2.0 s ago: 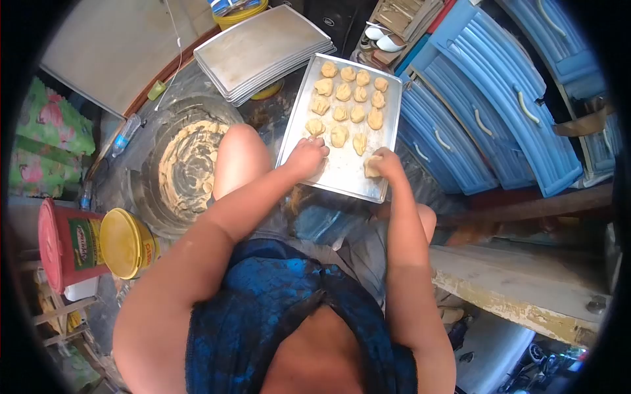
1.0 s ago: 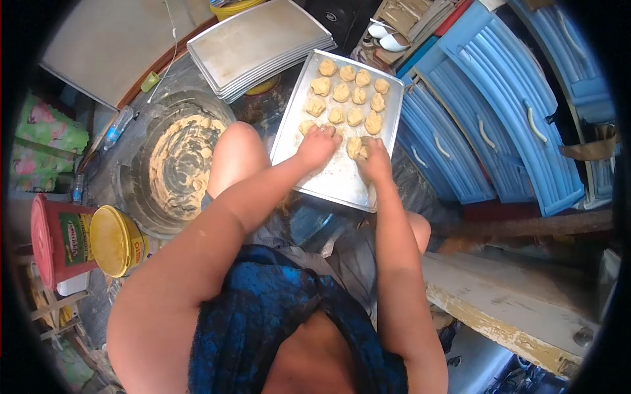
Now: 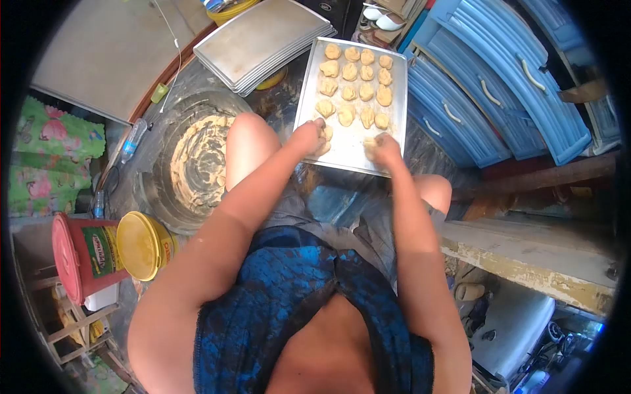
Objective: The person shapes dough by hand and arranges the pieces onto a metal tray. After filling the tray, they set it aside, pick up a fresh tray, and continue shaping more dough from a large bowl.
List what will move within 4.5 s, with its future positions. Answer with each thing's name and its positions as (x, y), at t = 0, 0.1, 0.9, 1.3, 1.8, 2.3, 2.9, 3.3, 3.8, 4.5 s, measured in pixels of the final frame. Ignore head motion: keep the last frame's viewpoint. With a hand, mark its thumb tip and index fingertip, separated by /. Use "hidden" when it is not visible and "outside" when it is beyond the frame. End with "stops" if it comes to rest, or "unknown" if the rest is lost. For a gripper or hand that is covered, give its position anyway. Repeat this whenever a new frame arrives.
dough piece: (371, 147) (357, 143) (350, 143) (362, 143) stops
dough piece: hidden hidden hidden hidden hidden hidden hidden (197, 122) (380, 142) (382, 139)
left hand: (325, 140)/(321, 128) (322, 139)/(317, 128) (332, 136)/(331, 129) (345, 142)/(345, 139) (196, 139)/(196, 137) (243, 191)/(242, 187) (231, 203)/(232, 204) (186, 124)/(199, 117) (345, 117)/(349, 108) (359, 116)/(366, 102)
right hand: (370, 147)/(377, 141) (352, 143)/(362, 137) (353, 145)/(356, 136) (363, 149)/(359, 138) (198, 143)/(198, 125) (210, 168)/(209, 162) (211, 168)/(212, 167) (200, 129)/(200, 114) (380, 146)/(389, 135) (385, 123)/(392, 113)

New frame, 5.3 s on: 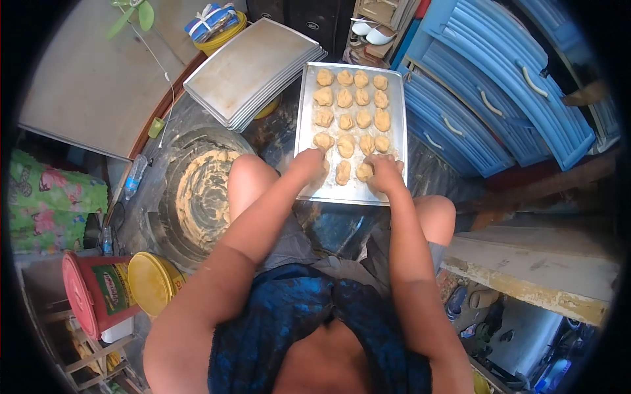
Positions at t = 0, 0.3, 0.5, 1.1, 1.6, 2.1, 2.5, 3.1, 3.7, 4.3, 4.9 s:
metal baking tray: (252, 67) (252, 67) (252, 67) (252, 67) (252, 67) (248, 69) (247, 68) (254, 65) (247, 52) (343, 110) (351, 127)
dough piece: (364, 171) hidden hidden hidden (379, 172) (379, 172) (379, 172) (379, 172) (379, 172) hidden hidden
left hand: (322, 170)/(319, 159) (322, 159)/(319, 144) (327, 151)/(323, 134) (308, 106)/(299, 94) (199, 119)/(192, 129) (215, 116)/(219, 114) (219, 115)/(225, 117) (232, 111)/(236, 116) (202, 117)/(214, 113) (282, 105)/(290, 111) (298, 134)/(292, 134)
right hand: (369, 181)/(368, 163) (347, 180)/(341, 164) (350, 179)/(340, 166) (349, 118)/(349, 105) (221, 132)/(228, 107) (227, 123)/(224, 117) (239, 112)/(255, 98) (249, 105)/(271, 95) (239, 69)/(246, 64) (400, 150)/(400, 147) (403, 161)/(416, 146)

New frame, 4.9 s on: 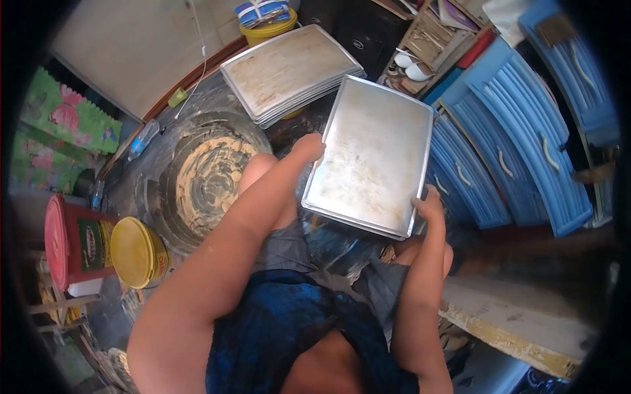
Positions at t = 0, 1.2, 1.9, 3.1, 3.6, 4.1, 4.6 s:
metal baking tray: (373, 154) (370, 139) stops
handful of dough pieces: hidden hidden hidden (190, 193) (188, 182) (191, 182) (184, 150)
left hand: (323, 147)/(317, 145) (215, 145)/(212, 147) (261, 205)/(250, 203) (178, 191)/(187, 185) (178, 185)/(184, 180) (195, 186)/(187, 181) (177, 184)/(168, 179)
right hand: (414, 198)/(428, 187) (200, 121)/(208, 107) (190, 158)/(196, 145) (186, 153)/(184, 143) (194, 181)/(189, 171) (199, 177)/(186, 170) (187, 157)/(180, 149)

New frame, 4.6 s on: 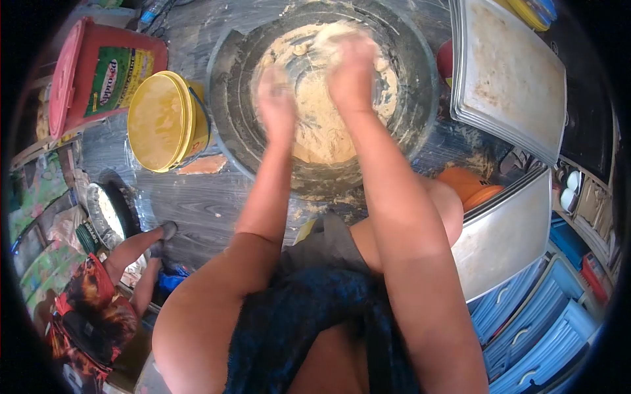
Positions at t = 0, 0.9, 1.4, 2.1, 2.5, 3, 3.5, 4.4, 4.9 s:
handful of dough pieces: (333, 47) (326, 83) (376, 76) (376, 103) (376, 105) (396, 86) (373, 63) (465, 121) (506, 245)
left hand: (283, 86)/(272, 65) (325, 100)/(296, 61) (275, 62)/(258, 55) (342, 41)/(332, 28) (376, 75)/(383, 55) (355, 58)/(357, 52) (276, 65)/(275, 60) (468, 134)/(474, 123) (486, 284)/(496, 259)
right hand: (331, 60)/(329, 41) (322, 87)/(329, 75) (376, 77)/(376, 55) (369, 118)/(359, 116) (366, 121)/(358, 120) (411, 83)/(401, 74) (378, 73)/(379, 55) (466, 177)/(490, 151) (491, 256)/(508, 249)

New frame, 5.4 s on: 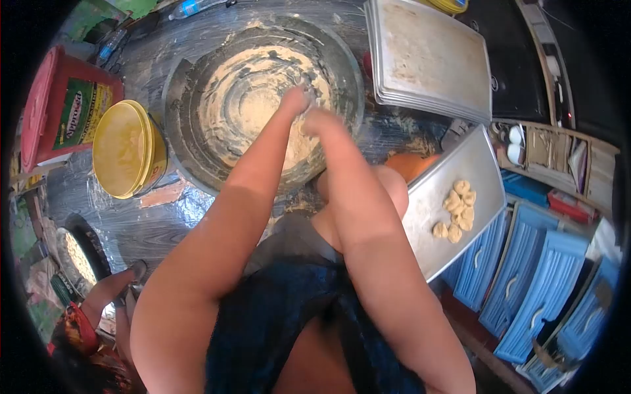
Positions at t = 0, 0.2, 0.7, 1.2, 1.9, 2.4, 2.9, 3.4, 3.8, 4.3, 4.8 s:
small handful of dough pieces: hidden hidden hidden (227, 109) (254, 131) (265, 123) (312, 101) (454, 204) hidden hidden hidden
dough piece: hidden hidden hidden hidden hidden hidden hidden hidden (483, 172) (493, 162) (482, 163)
dough piece: hidden hidden hidden hidden hidden hidden hidden hidden (514, 195) (501, 188) (489, 182)
left hand: (312, 95)/(305, 87) (300, 122)/(299, 101) (311, 123)/(305, 113) (225, 98)/(219, 87) (239, 123)/(248, 119) (254, 110)/(266, 106) (312, 86)/(335, 90) (448, 194)/(457, 188) (475, 177)/(484, 164) (492, 170)/(482, 137) (488, 178)/(487, 160)
right hand: (304, 121)/(309, 112) (310, 143)/(311, 132) (312, 118)/(313, 103) (288, 79)/(291, 65) (266, 134)/(278, 110) (279, 119)/(272, 105) (315, 107)/(312, 90) (439, 228)/(450, 216) (504, 190)/(515, 186) (491, 161)/(490, 154) (487, 165)/(489, 159)

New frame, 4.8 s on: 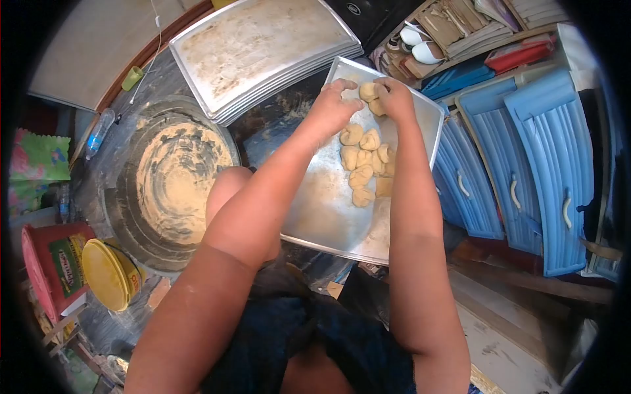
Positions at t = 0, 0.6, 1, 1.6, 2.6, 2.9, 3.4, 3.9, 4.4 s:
dough piece: hidden hidden (373, 138) hidden (399, 106) stops
dough piece: hidden hidden hidden (357, 134) (357, 131) (351, 112) (356, 107) stops
left hand: (361, 104)/(353, 87) (358, 119)/(355, 108) (347, 148)/(355, 136) (352, 149)/(355, 136) (353, 138)/(352, 129) (348, 123)/(347, 111) (358, 122)/(353, 102) (363, 125)/(354, 103) (357, 120)/(354, 101)
right hand: (376, 89)/(377, 81) (362, 92)/(364, 76) (374, 140)/(376, 124) (380, 113)/(381, 90) (392, 112)/(406, 95) (394, 114)/(419, 94) (396, 114)/(420, 98) (408, 112)/(418, 93) (382, 174)/(378, 146)

